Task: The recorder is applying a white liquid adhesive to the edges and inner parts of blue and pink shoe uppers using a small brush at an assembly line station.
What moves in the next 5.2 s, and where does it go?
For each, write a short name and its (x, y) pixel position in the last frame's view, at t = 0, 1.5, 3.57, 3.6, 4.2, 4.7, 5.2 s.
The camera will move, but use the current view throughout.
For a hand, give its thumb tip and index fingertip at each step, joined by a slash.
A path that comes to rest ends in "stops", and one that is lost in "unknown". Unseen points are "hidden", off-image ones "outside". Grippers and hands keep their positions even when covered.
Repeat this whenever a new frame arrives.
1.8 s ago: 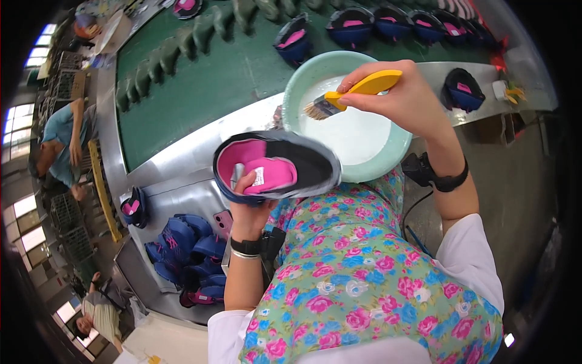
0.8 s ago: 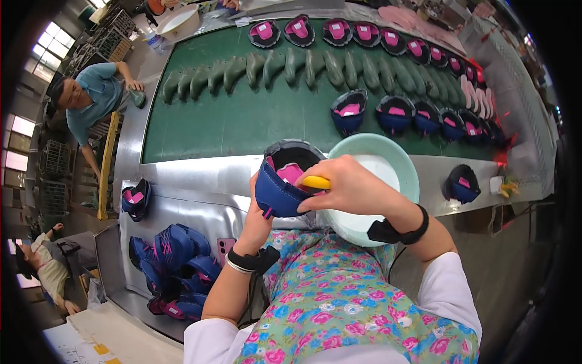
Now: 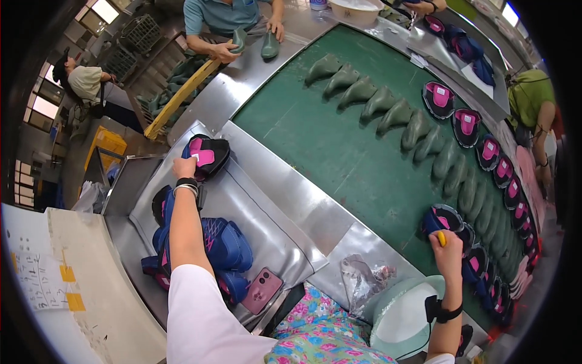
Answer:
yellow-handled brush: (442, 238) (426, 348) (437, 348) (436, 347) (408, 359) (415, 331) (417, 301)
blue and pink shoe upper: (443, 223) (463, 258) stops
blue and pink shoe upper: (206, 157) outside (355, 294) (356, 294) (347, 292) (342, 307) (386, 242)
left hand: (194, 158)/(178, 160) outside/(330, 358) (363, 311)/(372, 284) (363, 312)/(373, 284) (360, 308)/(368, 312) (357, 317)/(367, 314) (371, 288)/(392, 253)
right hand: (433, 237)/(437, 236) (435, 341)/(432, 334) (435, 349)/(437, 346) (435, 348)/(436, 345) outside/(409, 356) (420, 327)/(416, 329) (396, 317)/(406, 299)

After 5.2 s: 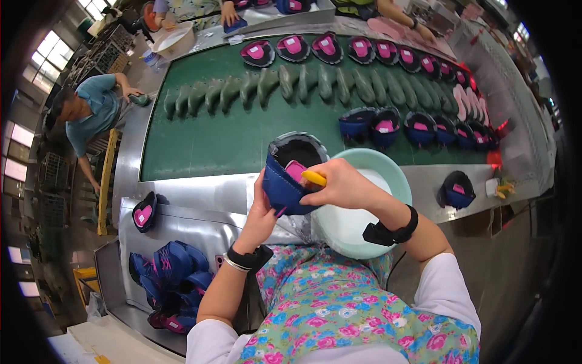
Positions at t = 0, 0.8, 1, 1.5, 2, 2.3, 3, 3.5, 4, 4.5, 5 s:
yellow-handled brush: (314, 178) (286, 136) (237, 145) (312, 244) (379, 212) (386, 204) (378, 225) (386, 211) (339, 198) (355, 192) (336, 119)
blue and pink shoe upper: (294, 173) (337, 120) stops
blue and pink shoe upper: (145, 212) (169, 190) (202, 148) (286, 213) (322, 286) (312, 243) (311, 217) (304, 212) (319, 246) (307, 201) (329, 116)
left hand: (283, 205)/(265, 166) (172, 207)/(163, 210) (213, 176)/(192, 164) (280, 244)/(260, 193) (298, 298)/(306, 277) (286, 265)/(288, 245) (292, 240)/(283, 212) (285, 237)/(281, 216) (310, 238)/(319, 228) (299, 216)/(280, 185) (187, 238)/(190, 220)
right hand: (306, 204)/(305, 186) (274, 145)/(278, 142) (218, 163)/(225, 154) (306, 262)/(300, 239) (377, 211)/(378, 211) (383, 208)/(385, 200) (372, 223)/(378, 227) (383, 212)/(385, 211) (338, 203)/(339, 198) (334, 212)/(330, 194) (339, 131)/(336, 118)

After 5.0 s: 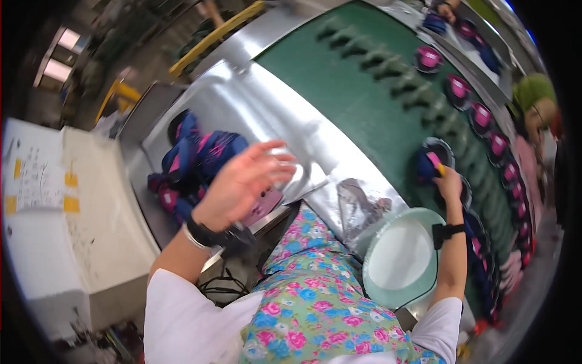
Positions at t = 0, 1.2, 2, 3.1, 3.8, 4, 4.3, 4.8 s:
yellow-handled brush: (440, 169) (364, 222) (412, 268) (406, 277) (436, 277) (406, 267) (412, 248) (418, 229)
blue and pink shoe upper: (435, 160) (455, 192) stops
blue and pink shoe upper: hidden (279, 168) (296, 267) (344, 208) (338, 208) (327, 223) (336, 234) (383, 192)
left hand: (274, 161)/(285, 144) (288, 133)/(310, 122) (307, 281)/(321, 266) (344, 232)/(359, 214) (349, 205)/(358, 199) (358, 221)/(369, 219) (349, 234)/(360, 238) (371, 216)/(390, 176)
right hand: (434, 180)/(441, 168) (338, 221)/(336, 219) (417, 260)/(409, 264) (409, 271)/(401, 276) (434, 274)/(435, 272) (397, 275)/(404, 266) (410, 249)/(413, 246) (388, 242)/(401, 223)

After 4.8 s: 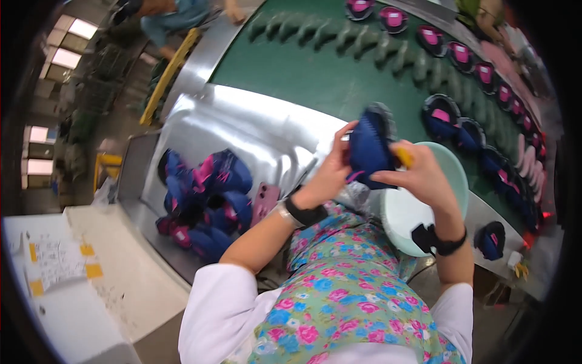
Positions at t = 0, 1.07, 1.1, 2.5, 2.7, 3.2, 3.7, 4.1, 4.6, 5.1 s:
yellow-handled brush: (403, 157) (372, 172) (374, 177) (359, 201) (424, 196) (415, 207) (418, 195) (414, 212) (421, 206) (380, 183)
blue and pink shoe upper: (371, 147) (425, 115) stops
blue and pink shoe upper: hidden (324, 138) (330, 139) (354, 171) (329, 195) (348, 243) (370, 209) (373, 186) (367, 173) (354, 208)
left hand: (355, 166)/(354, 120) (321, 170)/(328, 150) (322, 169)/(333, 148) (323, 196)/(301, 148) (312, 222)/(303, 182) (305, 252)/(325, 230) (342, 207)/(344, 176) (336, 193)/(341, 158) (318, 173)/(328, 164) (341, 177)/(358, 180)
right hand: (377, 180)/(385, 159) (349, 180)/(348, 144) (354, 185)/(356, 146) (342, 218)/(342, 181) (416, 180)/(402, 181) (410, 207)/(414, 204) (415, 201)/(419, 191) (411, 208)/(410, 215) (417, 206)/(420, 206) (373, 197)/(372, 183)

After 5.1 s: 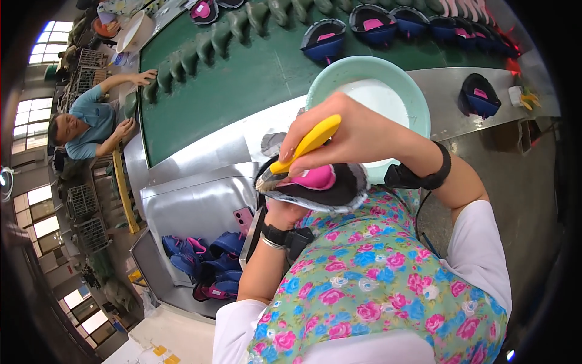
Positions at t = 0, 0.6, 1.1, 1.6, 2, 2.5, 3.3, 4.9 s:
yellow-handled brush: (298, 153) (360, 110) (379, 91) (379, 79) (345, 112) (303, 124) (349, 140) (383, 153)
blue and pink shoe upper: (314, 182) (321, 187) (262, 74) (311, 49) stops
blue and pink shoe upper: hidden hidden hidden hidden (240, 245) (197, 157) (291, 193) (308, 149)
left hand: (287, 161)/(306, 150) (292, 184)/(299, 166) (264, 94)/(248, 81) (178, 192)/(178, 179) (246, 258)/(224, 234) (189, 176)/(181, 178) (286, 220)/(251, 180) (290, 171)/(271, 148)
right hand: (302, 172)/(291, 160) (354, 105)/(363, 112) (378, 80)/(373, 84) (373, 55)/(376, 75) (322, 93)/(326, 109) (283, 135)/(277, 132) (328, 153)/(319, 147) (375, 159)/(382, 158)

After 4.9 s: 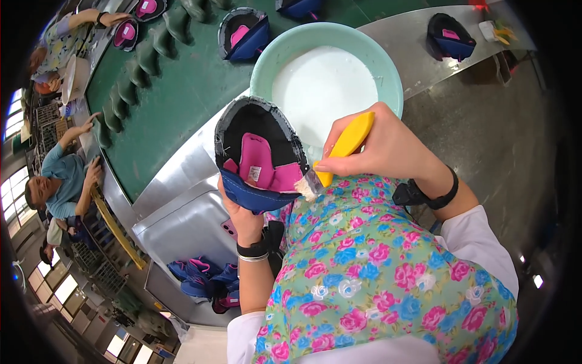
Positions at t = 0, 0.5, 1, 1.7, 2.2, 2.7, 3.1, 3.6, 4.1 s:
yellow-handled brush: (336, 156) (292, 105) (286, 127) (330, 90) (295, 91) (241, 171) (244, 205) (267, 163) (268, 152)
blue and pink shoe upper: (261, 157) (251, 177) (285, 197) (211, 65) (203, 77) stops
blue and pink shoe upper: (227, 300) (227, 300) (227, 300) (227, 300) (227, 300) (235, 283) (220, 275) (190, 236) (188, 233)
left hand: (251, 183)/(225, 165) (229, 186)/(235, 170) (256, 189)/(272, 174) (221, 84)/(209, 77) (156, 268)/(148, 253) (225, 287)/(240, 295) (214, 273)/(224, 277) (195, 240)/(199, 249) (202, 243)/(201, 243)
right hand: (325, 170)/(337, 159) (289, 118)/(285, 102) (282, 133)/(292, 128) (326, 73)/(324, 82) (273, 65)/(273, 80) (195, 157)/(213, 162) (204, 200)/(219, 201) (234, 152)/(246, 157) (236, 145)/(248, 150)

